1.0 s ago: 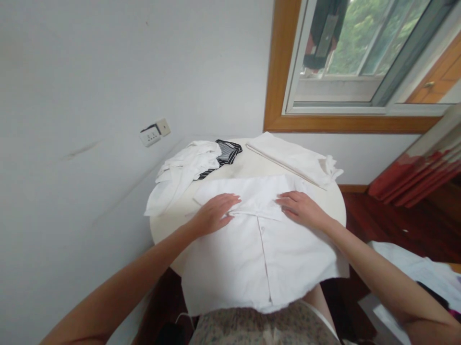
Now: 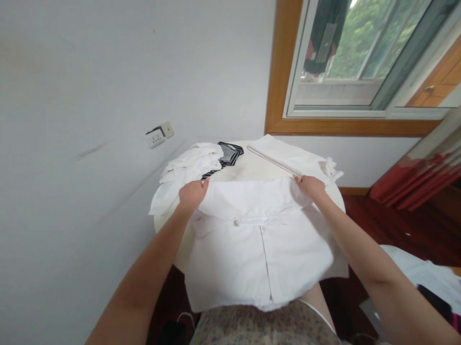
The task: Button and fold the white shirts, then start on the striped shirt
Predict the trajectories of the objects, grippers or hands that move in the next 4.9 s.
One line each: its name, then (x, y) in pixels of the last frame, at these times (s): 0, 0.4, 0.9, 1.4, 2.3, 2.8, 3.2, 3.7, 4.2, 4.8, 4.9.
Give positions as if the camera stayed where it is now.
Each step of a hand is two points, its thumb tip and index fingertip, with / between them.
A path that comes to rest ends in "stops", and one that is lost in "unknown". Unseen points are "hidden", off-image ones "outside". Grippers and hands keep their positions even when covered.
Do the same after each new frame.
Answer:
white collared shirt: (264, 240) (263, 239) (263, 240) (261, 241) (262, 239) (259, 227) (253, 208) (254, 211) (253, 207) (256, 186) (256, 184)
left hand: (209, 179)/(202, 189) (212, 183)/(208, 188) (211, 187)/(207, 183) (242, 204)/(244, 194) (213, 195)/(201, 192) (212, 180)/(205, 178) (224, 182)/(222, 169) (237, 205)/(239, 193) (232, 244)/(241, 234) (197, 190)/(201, 187) (202, 176)/(202, 172)
right hand: (296, 177)/(302, 183) (294, 177)/(295, 181) (296, 181)/(296, 183) (255, 199)/(254, 189) (298, 190)/(305, 187) (303, 176)/(302, 170) (275, 180)/(275, 171) (271, 200)/(268, 188) (289, 242)/(274, 230) (319, 193)/(312, 190) (309, 178)/(306, 175)

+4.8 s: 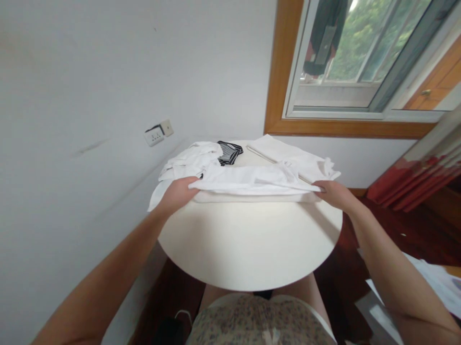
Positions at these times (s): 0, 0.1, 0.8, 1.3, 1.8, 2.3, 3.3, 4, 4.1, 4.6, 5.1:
white collared shirt: (255, 184) (255, 182) (250, 180) (249, 183) (248, 181) (247, 182) (256, 186) (302, 162) (307, 150) (293, 152) (291, 156)
left hand: (196, 187)/(200, 185) (201, 173)/(201, 170) (210, 171)/(208, 159) (239, 189)/(237, 180) (211, 181)/(203, 177) (211, 188)/(198, 189) (216, 179)/(210, 175) (244, 148)/(244, 142) (248, 130)/(249, 125) (257, 149)/(249, 145) (219, 169)/(220, 162)
right hand: (316, 192)/(310, 189) (307, 177)/(304, 174) (288, 163)/(290, 156) (256, 189)/(259, 179) (290, 175)/(293, 171) (290, 178)/(298, 179) (299, 166)/(297, 171) (354, 137)/(352, 137) (360, 126)/(360, 127) (316, 166)/(318, 166) (321, 162)/(331, 158)

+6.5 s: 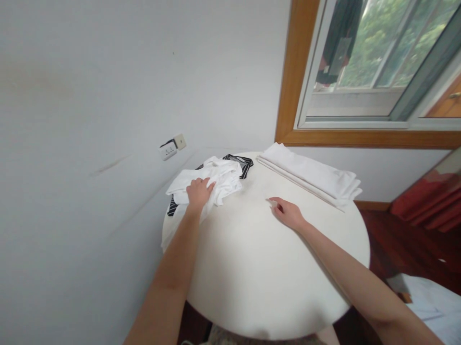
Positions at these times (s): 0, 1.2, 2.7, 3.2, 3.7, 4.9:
white long-sleeved shirt: (205, 185) (224, 204) (233, 195) (241, 199) (237, 211) (258, 227)
left hand: (214, 183)/(209, 180) (285, 242)/(292, 242) (267, 212)/(268, 210) (257, 214)/(254, 205) (264, 206)/(257, 193) unknown
right hand: (275, 207)/(271, 200) (269, 211)/(266, 207) (299, 199)/(298, 198) (295, 196)/(295, 195) (261, 224)/(257, 223) (290, 206)/(288, 200)

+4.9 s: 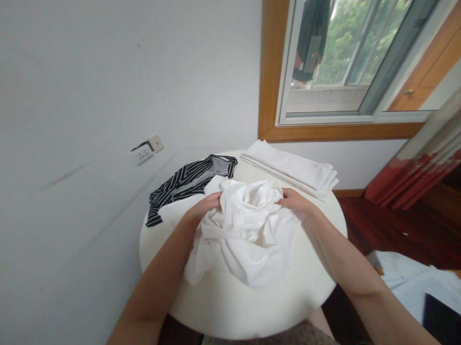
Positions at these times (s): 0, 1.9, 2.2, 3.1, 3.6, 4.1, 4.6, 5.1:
white long-sleeved shirt: (243, 228) (245, 244) (247, 240) (259, 255) (258, 241) (257, 242) (262, 245) (263, 247)
right hand: (274, 203)/(272, 197) (259, 213)/(262, 214) (265, 208)/(270, 213) (261, 202)/(260, 195) (296, 181)/(292, 175) (256, 216)/(256, 204) (264, 203)/(266, 204) (250, 216)/(250, 209)

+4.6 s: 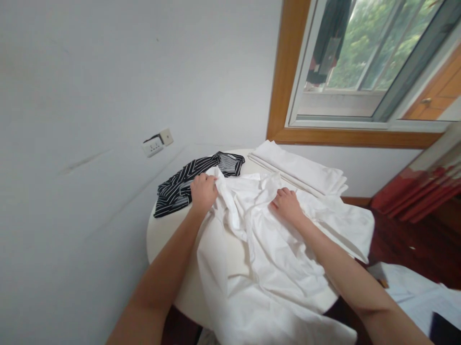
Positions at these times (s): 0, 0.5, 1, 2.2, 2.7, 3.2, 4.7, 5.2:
white long-sleeved shirt: (267, 244) (268, 246) (270, 248) (268, 242) (268, 241) (272, 241) (268, 225) (267, 221)
left hand: (215, 185)/(216, 179) (230, 183)/(228, 185) (256, 210)/(259, 207) (211, 174)/(219, 171) (224, 194)/(221, 185) (211, 209)/(219, 192) (250, 188)/(237, 170) (239, 172)/(234, 164)
right hand: (271, 203)/(273, 204) (257, 215)/(256, 207) (262, 213)/(256, 207) (274, 202)/(279, 209) (273, 202)/(273, 194) (242, 248)/(238, 226) (276, 190)/(273, 192) (280, 187)/(276, 185)

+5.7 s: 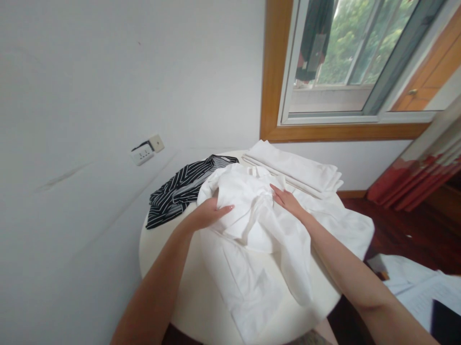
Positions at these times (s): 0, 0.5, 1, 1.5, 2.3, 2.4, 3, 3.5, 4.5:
white long-sleeved shirt: (263, 230) (262, 239) (260, 246) (255, 254) (253, 254) (253, 254) (256, 249) stops
right hand: (274, 195)/(269, 186) (276, 198)/(271, 196) (265, 207)/(255, 200) (271, 215)/(266, 200) (261, 220)/(266, 213) (265, 219)/(267, 211) (292, 192)/(296, 190) (289, 185)/(289, 184) (262, 193)/(259, 189)

